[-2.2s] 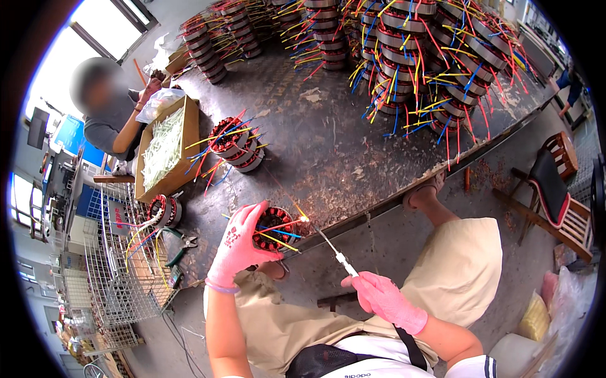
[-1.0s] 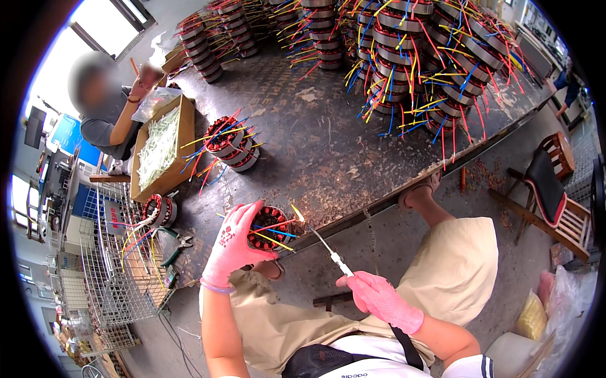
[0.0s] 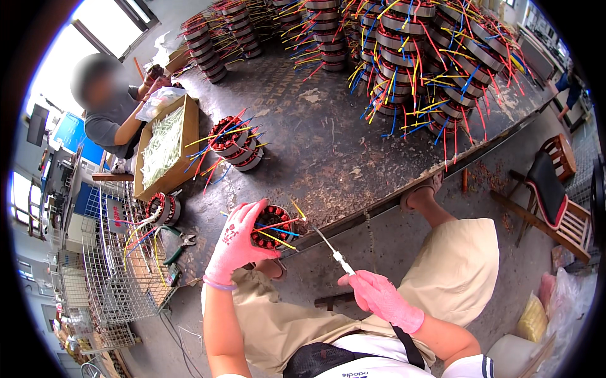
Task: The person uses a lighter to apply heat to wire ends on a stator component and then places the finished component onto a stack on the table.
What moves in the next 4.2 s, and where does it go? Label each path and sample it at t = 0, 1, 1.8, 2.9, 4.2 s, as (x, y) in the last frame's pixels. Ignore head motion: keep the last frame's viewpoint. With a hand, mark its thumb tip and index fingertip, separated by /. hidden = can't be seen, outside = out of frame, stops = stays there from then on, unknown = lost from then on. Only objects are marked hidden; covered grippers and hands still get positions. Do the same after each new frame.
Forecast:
slim metal gas torch with white handle: (341, 259) (339, 259) (338, 259) (339, 260) (408, 235)
stator ring with colored wires: hidden hidden (269, 227) (270, 228) (220, 128)
right hand: (353, 278)/(341, 286) (352, 278)/(340, 287) (351, 278)/(339, 287) (351, 279)/(340, 288) (420, 257)/(400, 263)

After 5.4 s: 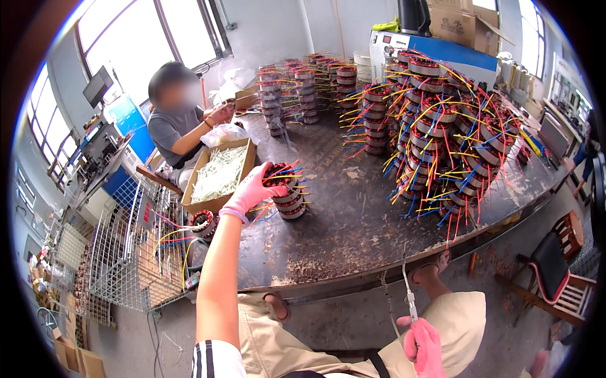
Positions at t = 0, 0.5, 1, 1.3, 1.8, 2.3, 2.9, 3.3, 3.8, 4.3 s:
slim metal gas torch with white handle: (411, 301) (412, 302) (414, 302) (418, 301) (419, 302) (427, 307) (450, 308) (465, 303) (495, 302) (497, 299)
left hand: (285, 192)/(270, 162) (288, 190)/(268, 164) (285, 190)/(270, 163) (286, 193)/(272, 162) (285, 191)/(275, 165) (283, 187)/(268, 162) (312, 269)/(310, 244) (308, 268)/(306, 247) (399, 191)/(377, 173) (418, 195)/(405, 195)
right hand: (419, 321)/(400, 324) (419, 320)/(400, 323) (420, 321)/(402, 323) (424, 321)/(405, 324) (425, 321)/(406, 325) (431, 325)/(412, 330) (454, 333)/(434, 332) (468, 325)/(449, 325) (494, 325)/(477, 324) (498, 315)/(480, 316)

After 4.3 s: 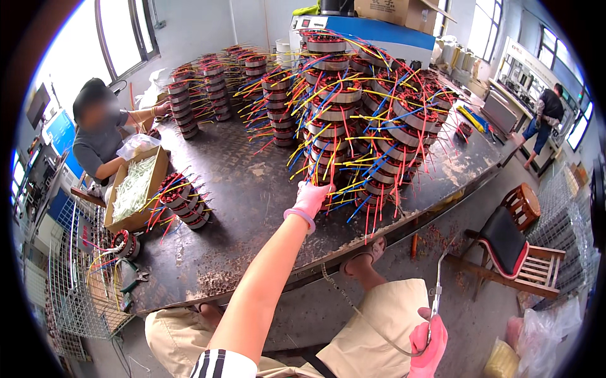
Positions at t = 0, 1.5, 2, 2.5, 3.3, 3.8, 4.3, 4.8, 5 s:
slim metal gas torch with white handle: (437, 296) (438, 299) (455, 287) (456, 276) (306, 305) (288, 308) stops
stator ring with colored wires: (326, 43) (326, 43) (327, 41) (320, 43) (204, 272) (196, 269) (207, 270) (202, 270) (195, 268)
left hand: (335, 186)/(321, 187) (289, 179)/(284, 165) (322, 57)/(312, 40) (315, 59)/(315, 43) (194, 278)/(196, 266) (199, 289)/(198, 248) (224, 289)/(211, 242) (229, 290)/(223, 249) (233, 299)/(234, 263)
right hand: (439, 315)/(418, 315) (441, 322)/(422, 316) (454, 308)/(436, 302) (457, 296)/(441, 290) (315, 325)/(302, 325) (298, 326)/(288, 329) stops

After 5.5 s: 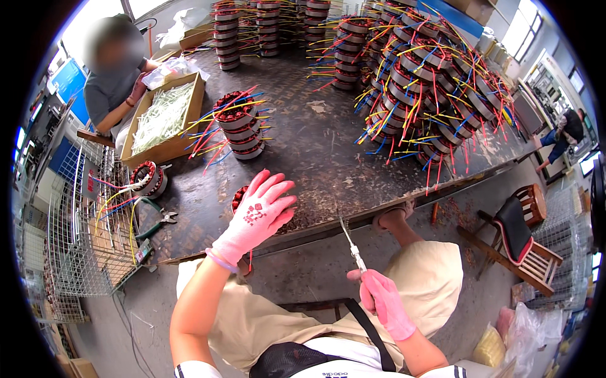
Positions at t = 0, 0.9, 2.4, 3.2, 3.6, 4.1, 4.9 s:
slim metal gas torch with white handle: (357, 254) (339, 270) (321, 274) stops
left hand: (289, 214)/(295, 201) (261, 233)/(258, 183) stops
right hand: (368, 272)/(350, 277) (348, 288)/(337, 295) (333, 292)/(320, 298) stops

